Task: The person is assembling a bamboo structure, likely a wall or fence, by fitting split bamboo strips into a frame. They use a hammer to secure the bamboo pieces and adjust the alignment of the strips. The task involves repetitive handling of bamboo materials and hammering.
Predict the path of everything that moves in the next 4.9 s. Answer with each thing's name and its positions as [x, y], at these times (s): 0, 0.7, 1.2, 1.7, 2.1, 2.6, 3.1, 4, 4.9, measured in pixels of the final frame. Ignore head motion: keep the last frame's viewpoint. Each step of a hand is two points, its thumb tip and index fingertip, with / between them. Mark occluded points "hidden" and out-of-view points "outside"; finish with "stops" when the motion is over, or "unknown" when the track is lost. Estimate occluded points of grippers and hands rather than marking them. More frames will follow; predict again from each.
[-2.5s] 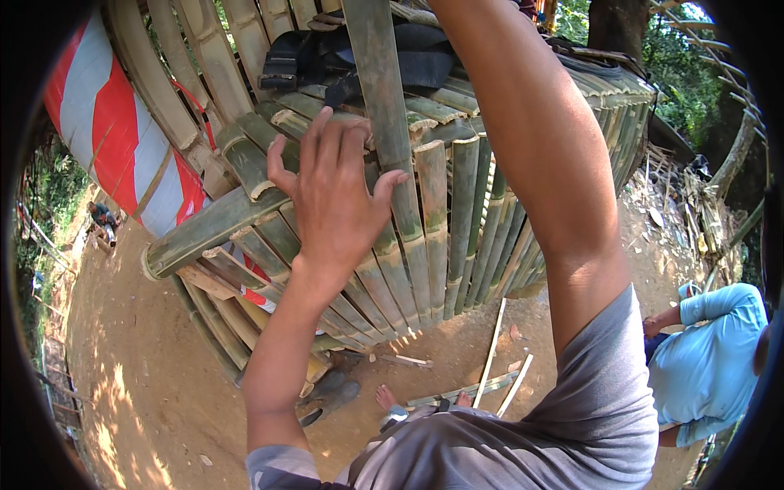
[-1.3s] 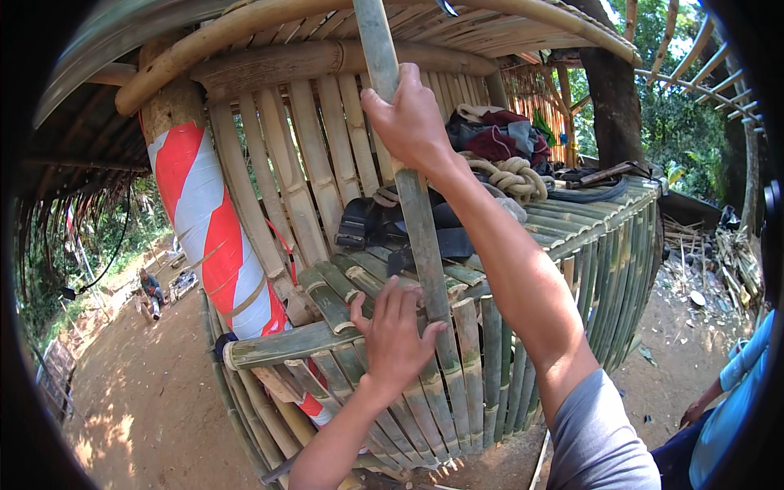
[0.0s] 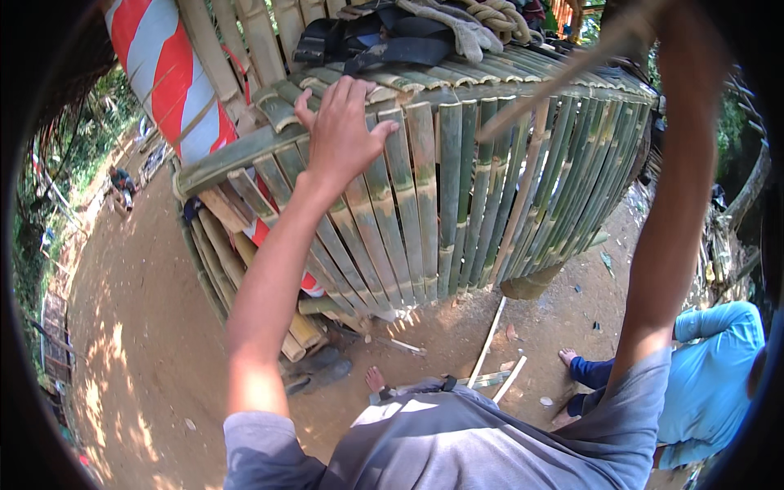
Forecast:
green split bamboo strip: [600, 51] [536, 327] [473, 362] [354, 406] [342, 432] [349, 475] outside outside [255, 451]
left hand: [398, 123]/[376, 87] [383, 375]/[375, 364] [276, 257]/[273, 236] [335, 364]/[343, 366] [282, 366]/[294, 367] [273, 423]/[288, 427] [272, 430]/[284, 430] [233, 422]/[239, 429] [226, 369]/[236, 368]
right hand: outside [515, 374]/[523, 368] [439, 406]/[450, 402] [390, 480]/[400, 482] outside outside outside [233, 449]/[250, 457] outside

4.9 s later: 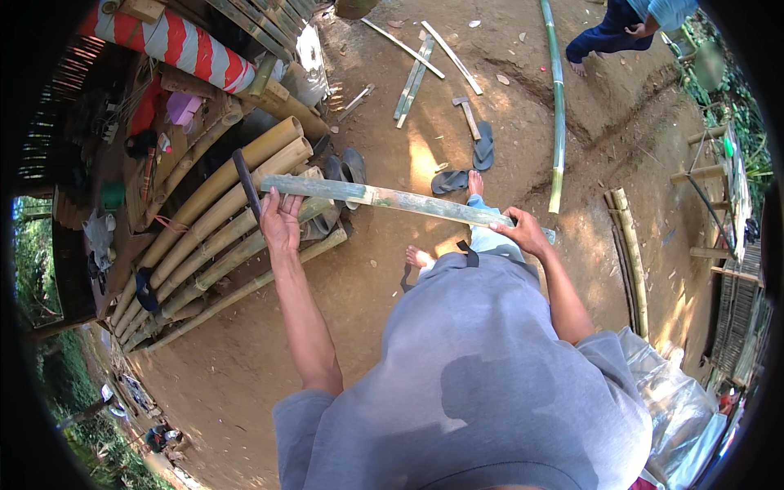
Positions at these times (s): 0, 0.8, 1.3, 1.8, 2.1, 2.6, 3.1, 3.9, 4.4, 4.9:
green split bamboo strip: [410, 203] [345, 176] [304, 146] [307, 98] [299, 100] [271, 77] [292, 66] [287, 62] [281, 121] [282, 125]
left hand: [273, 189]/[280, 181] [326, 167]/[324, 162] [309, 142]/[304, 137] [308, 89]/[310, 93] [302, 92]/[304, 95] [269, 71]/[272, 76] [282, 59]/[277, 72] [292, 56]/[291, 61] [286, 112]/[288, 115] [286, 118]/[286, 119]
right hand: [492, 228]/[502, 220] [529, 327]/[537, 319] [533, 166]/[530, 167] [491, 203]/[491, 207] [489, 166]/[490, 173] [464, 123]/[467, 132] [510, 84]/[511, 94] [447, 75]/[449, 82] [486, 94]/[487, 101] [484, 82]/[486, 91]

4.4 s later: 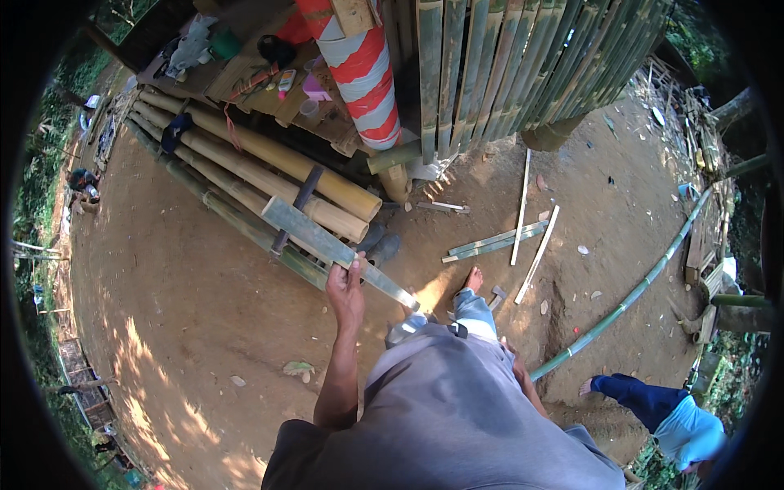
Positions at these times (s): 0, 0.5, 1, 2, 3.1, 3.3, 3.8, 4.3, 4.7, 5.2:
green split bamboo strip: [347, 258] [347, 255] [363, 241] [308, 283] [275, 281] [277, 281] [439, 253] [442, 278] [349, 287] [381, 265]
left hand: [356, 261]/[357, 256] [353, 257]/[355, 250] [371, 249]/[372, 246] [318, 296]/[320, 291] [223, 295]/[230, 276] [223, 298]/[234, 275] [345, 287]/[353, 272] [440, 304]/[439, 294] [366, 288]/[367, 281] [395, 263]/[393, 259]
right hand: [494, 351]/[491, 350] [498, 355]/[493, 355] [488, 324]/[487, 326] [494, 308]/[500, 306] [446, 273]/[443, 264] [458, 266]/[453, 263] [680, 204]/[661, 166] [470, 249]/[461, 220] [482, 351]/[489, 355] [507, 363]/[502, 374]

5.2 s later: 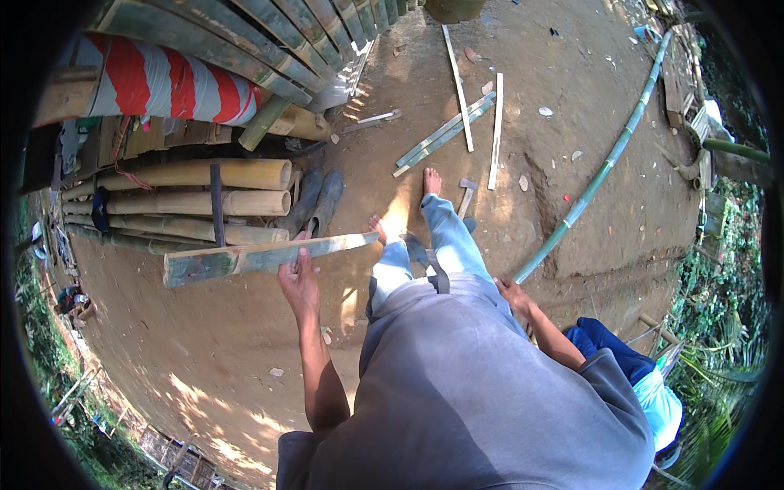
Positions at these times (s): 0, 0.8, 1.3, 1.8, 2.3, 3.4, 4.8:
green split bamboo strip: [292, 252] [313, 235] [262, 256] [216, 215] [234, 247] [184, 71] [202, 73]
left hand: [302, 246]/[304, 236] [325, 227]/[324, 219] [272, 247]/[272, 236] [185, 221]/[185, 204] [181, 263]/[177, 253] [180, 69]/[159, 58] [180, 68]/[158, 60]
right hand: [492, 276]/[493, 286] [491, 270]/[495, 272] [463, 253]/[471, 252] [369, 207]/[366, 190] [375, 205]/[373, 200] [293, 109]/[287, 109] [286, 102]/[285, 104]

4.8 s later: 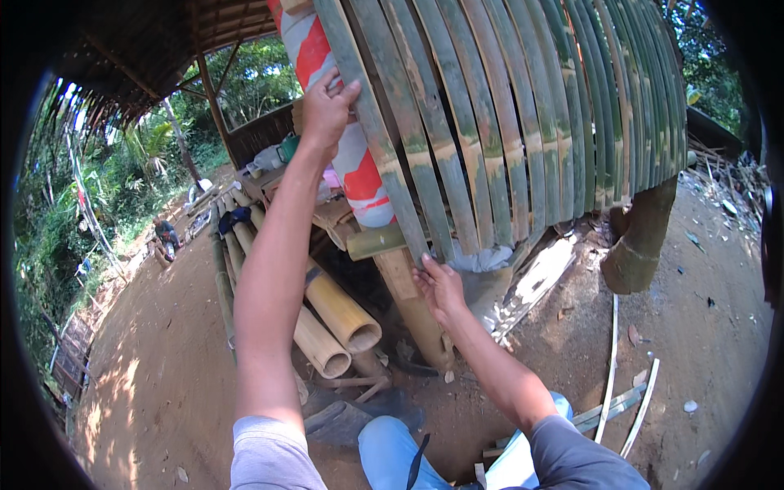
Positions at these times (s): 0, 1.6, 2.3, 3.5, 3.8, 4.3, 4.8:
green split bamboo strip: [371, 122] [374, 147] [362, 91] [363, 89] [362, 90] [364, 87] [363, 94]
left hand: [358, 83]/[350, 69] [354, 83]/[338, 67] [386, 138]/[356, 67] [385, 156]/[357, 64] [383, 155]/[357, 69] [383, 157]/[363, 85] [388, 175]/[361, 83]
right hand: [426, 254]/[424, 260] [416, 254]/[408, 263] [422, 252]/[416, 265] stops

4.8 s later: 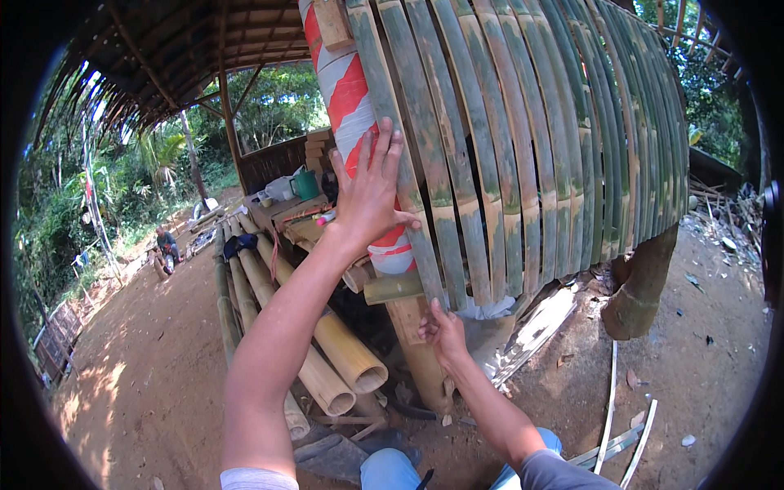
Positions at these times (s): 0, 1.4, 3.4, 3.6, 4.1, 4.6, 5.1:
green split bamboo strip: [394, 141] [416, 223] hidden [422, 274] [425, 261] [415, 225] [415, 223]
small metal nail: hidden hidden hidden hidden [482, 368] [444, 293] [436, 292]
left hand: [413, 224]/[397, 132] [426, 247]/[421, 181] unknown
right hand: [437, 300]/[429, 313] [433, 297]/[425, 307] [474, 459]/[478, 458] [476, 461]/[482, 460] [480, 369]/[481, 365] [447, 297]/[449, 291] [443, 295]/[445, 288]

